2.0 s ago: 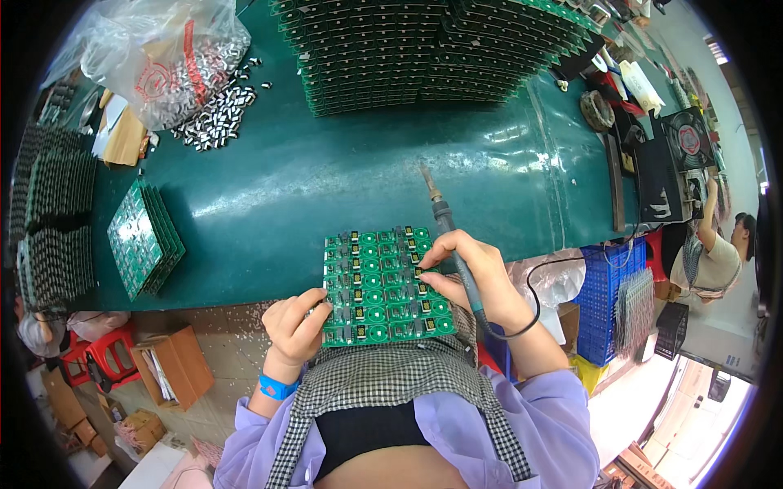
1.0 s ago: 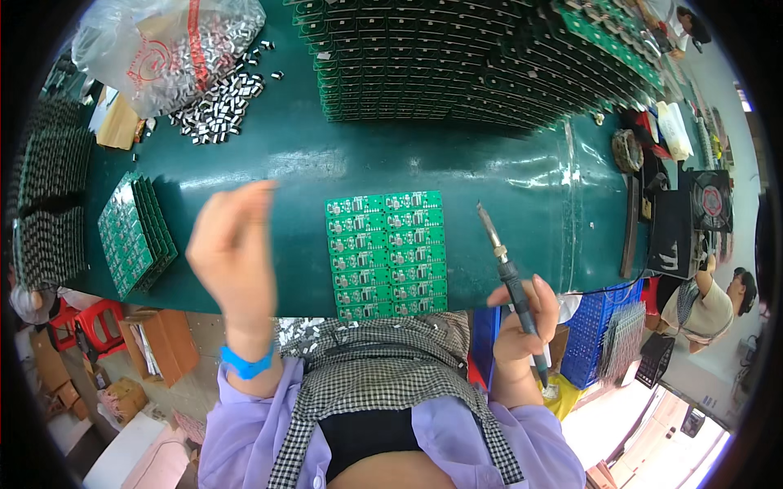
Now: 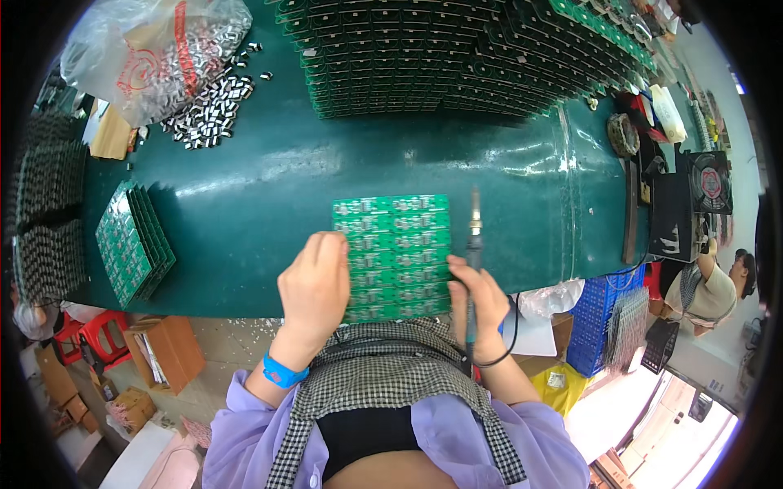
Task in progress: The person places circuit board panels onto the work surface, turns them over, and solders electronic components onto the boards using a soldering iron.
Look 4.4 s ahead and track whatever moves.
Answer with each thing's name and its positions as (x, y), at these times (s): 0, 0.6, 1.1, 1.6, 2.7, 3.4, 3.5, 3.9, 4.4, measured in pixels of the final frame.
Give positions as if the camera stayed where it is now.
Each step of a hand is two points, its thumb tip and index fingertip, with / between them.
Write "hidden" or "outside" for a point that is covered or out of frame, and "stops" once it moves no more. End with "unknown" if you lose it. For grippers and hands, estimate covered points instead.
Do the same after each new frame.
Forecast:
soldering iron: (473, 263) (508, 264) (493, 266) (485, 272) (484, 289) (483, 301) (483, 303) (490, 318) (484, 323)
thin solder wire: hidden (333, 271) (339, 268) (340, 272) (343, 292) (343, 298) (344, 299) (342, 305) hidden
left hand: (332, 248)/(332, 245) (414, 216)/(417, 210) (417, 221)/(417, 215) (420, 220)/(423, 215) (428, 239)/(430, 231) (424, 252)/(430, 246) (424, 252)/(431, 247) (422, 268)/(425, 260) (418, 275)/(426, 268)
right hand: (448, 280)/(452, 265) (504, 274)/(513, 259) (489, 270)/(496, 257) (479, 279)/(490, 267) (487, 294)/(490, 283) (485, 302)/(490, 291) (486, 303)/(489, 294) (494, 315)/(496, 305) (487, 322)/(489, 314)

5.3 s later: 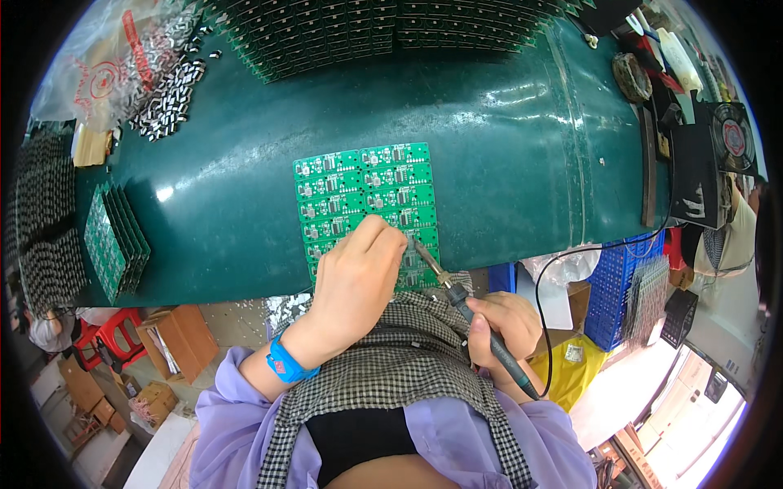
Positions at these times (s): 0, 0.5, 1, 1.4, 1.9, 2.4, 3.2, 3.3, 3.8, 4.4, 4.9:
soldering iron: (469, 311) (474, 327) (470, 331) (473, 349) (468, 348) (487, 319) (487, 318) (486, 322) (483, 306) (413, 238) (406, 232)
thin solder wire: hidden (405, 261) (406, 271) (408, 279) (325, 268) (245, 254) (221, 195) (292, 209) (310, 200) (319, 185) (323, 191)
left hand: (397, 252)/(398, 243) (391, 271)/(394, 263) (400, 272)/(405, 265) (394, 287)/(397, 281) (401, 288)/(406, 285) (237, 259)/(237, 254) (195, 208)/(193, 205) (273, 214)/(272, 214) (301, 206)/(300, 201) (320, 187)/(317, 181) (325, 185)/(324, 177)
right hand: (473, 311)/(475, 300) (480, 326)/(482, 315) (473, 329)/(474, 321) (480, 343)/(480, 334) (470, 344)/(472, 334) (489, 318)/(491, 309) (501, 318)/(496, 305) (504, 330)/(497, 317) (489, 313)/(491, 300) (412, 243)/(418, 222) (403, 238)/(412, 222)

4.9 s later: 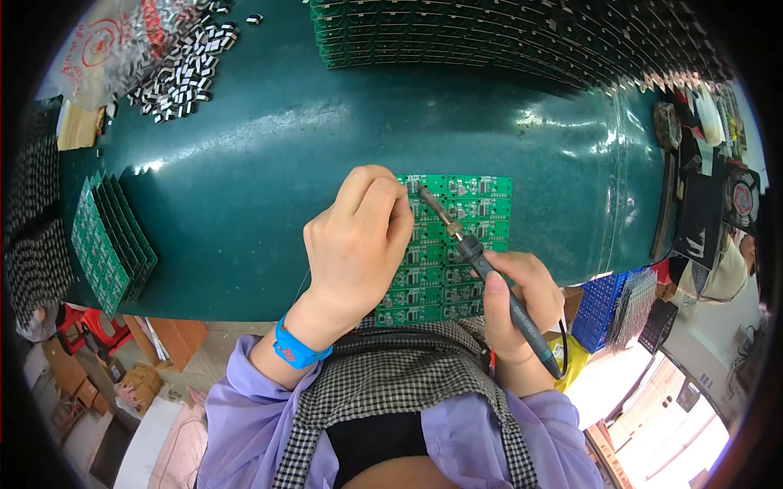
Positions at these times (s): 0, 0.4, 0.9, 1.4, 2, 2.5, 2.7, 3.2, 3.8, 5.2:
soldering iron: (483, 268) (489, 289) (477, 297) (478, 309) (478, 333) (470, 337) (477, 350) (469, 346) (472, 360) (468, 371)
thin solder wire: (393, 212) (396, 217) (402, 225) (409, 233) (400, 260) (403, 275) (404, 281) (409, 273) (392, 300) hidden
left hand: (393, 202)/(396, 196) (394, 218)/(395, 209) (403, 223)/(404, 217) (396, 242)/(399, 232) (397, 262)/(399, 254) (396, 269)/(399, 264) (398, 282)/(399, 276) (397, 281)/(400, 274) (394, 297)/(396, 292) (398, 313)/(402, 311)
right hand: (479, 272)/(491, 259) (490, 293)/(498, 278) (478, 297)/(486, 284) (479, 310)/(486, 297) (481, 329)/(488, 320) (473, 336)/(479, 325) (480, 345)/(484, 337) (469, 344)/(474, 335) (473, 357)/(479, 350) (466, 365)/(470, 360)

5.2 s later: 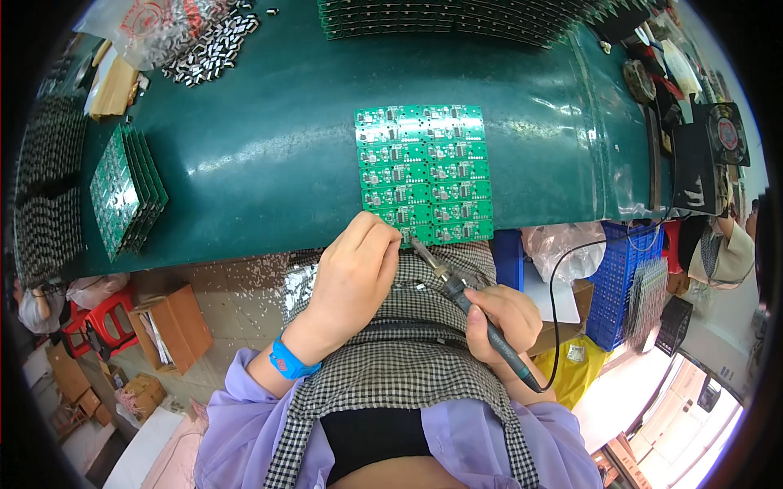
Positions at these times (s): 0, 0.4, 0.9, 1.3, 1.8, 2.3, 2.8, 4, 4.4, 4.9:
soldering iron: (470, 308) (474, 317) (512, 221) (689, 120) hidden hidden (513, 201) (504, 186) (538, 186) (536, 184)
green circuit board panel: (425, 174) (425, 174) (395, 161) (102, 185) (101, 195) stops
green circuit board panel: hidden hidden hidden hidden hidden (749, 177) (409, 229) (379, 213) (417, 206) (412, 207)
left hand: (392, 247)/(395, 240) (387, 250)/(391, 241) (328, 235)/(321, 191) (91, 253)/(86, 237) (106, 237)/(101, 229) (144, 274)/(146, 246) (320, 239)/(322, 220) (303, 247)/(311, 216) (337, 242)/(355, 209) (334, 244)/(350, 210)
right hand: (468, 303)/(471, 294) (478, 321)/(485, 305) (488, 228)/(503, 188) (664, 52)/(681, 36) outside (736, 189)/(744, 172) (474, 231)/(476, 217) (464, 206)/(469, 197) (502, 203)/(507, 200) (496, 204)/(503, 202)

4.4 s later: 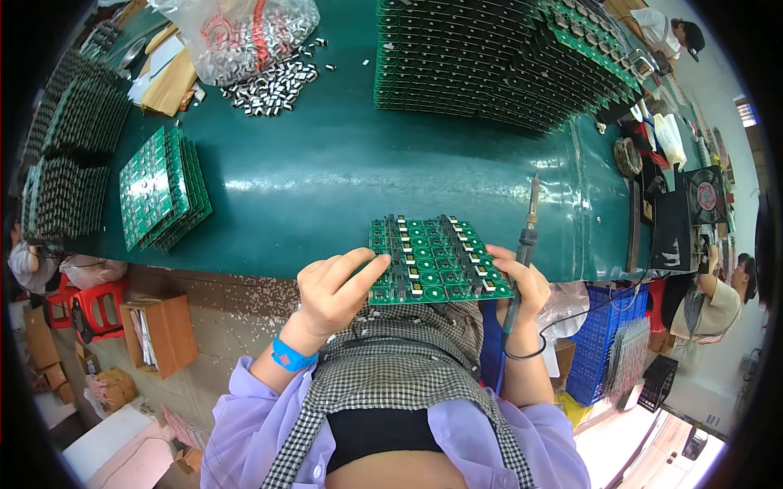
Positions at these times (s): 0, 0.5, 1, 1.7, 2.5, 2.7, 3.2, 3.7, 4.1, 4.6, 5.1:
soldering iron: (525, 251) (523, 249) (518, 255) (513, 257) (514, 253) (513, 254) (530, 281) (506, 296) (490, 263) (500, 244) (488, 240)
green circuit board panel: (434, 258) (431, 258) (429, 263) (428, 264) (426, 260) (424, 261) (420, 275) (413, 277) stops
left hand: (364, 278)/(385, 254) (360, 280)/(382, 254) (386, 308)/(400, 290) (364, 290)/(388, 269) (366, 278)/(382, 252) (351, 272)/(360, 252) (346, 277)/(351, 272) (346, 280)/(352, 276) (348, 284)/(353, 280) stops
right hand: (495, 262)/(499, 260) (490, 263)/(496, 261) (485, 268)/(492, 266) (479, 276)/(486, 266) (478, 271)/(486, 265) (477, 273)/(486, 267) (479, 305)/(500, 301) (458, 326)/(479, 319) (457, 296)/(469, 284) (465, 270)/(477, 259) (455, 265)/(466, 252)

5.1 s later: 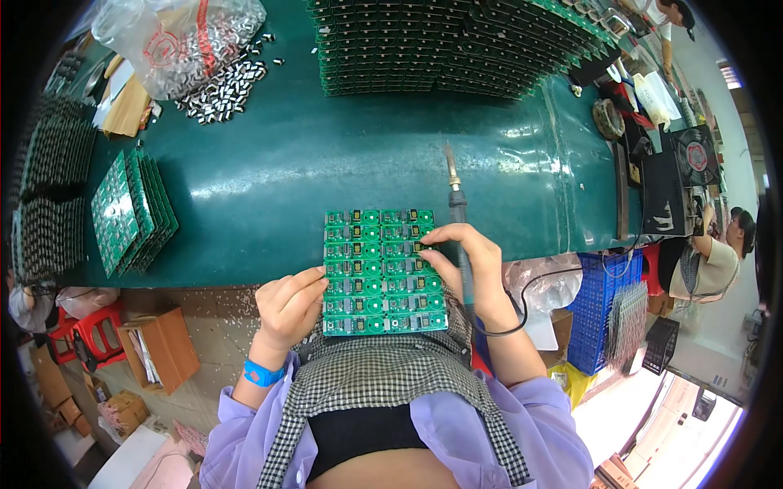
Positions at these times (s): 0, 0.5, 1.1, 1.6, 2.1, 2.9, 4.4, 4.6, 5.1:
soldering iron: (459, 220) (451, 202) (506, 233) (511, 231) (505, 227) (484, 223) (485, 255) (486, 255) (479, 249)
green circuit board panel: (383, 271) (383, 271) (399, 233) (397, 219) stops
thin solder wire: hidden hidden hidden hidden (318, 227) (329, 229) (329, 250) hidden hidden
left hand: (318, 286)/(322, 281) (319, 285)/(322, 280) (338, 247)/(328, 246) (228, 217)/(229, 224) (414, 183)/(414, 175) (413, 185)/(417, 174) (414, 210)/(418, 201) stops
right hand: (426, 250)/(436, 236) (422, 235)/(430, 219) (454, 247)/(477, 237) (496, 266)/(497, 232) (505, 233)/(511, 221) (482, 220)/(485, 211) (488, 252)/(487, 241) (489, 255)/(489, 244) (481, 252)/(482, 241)

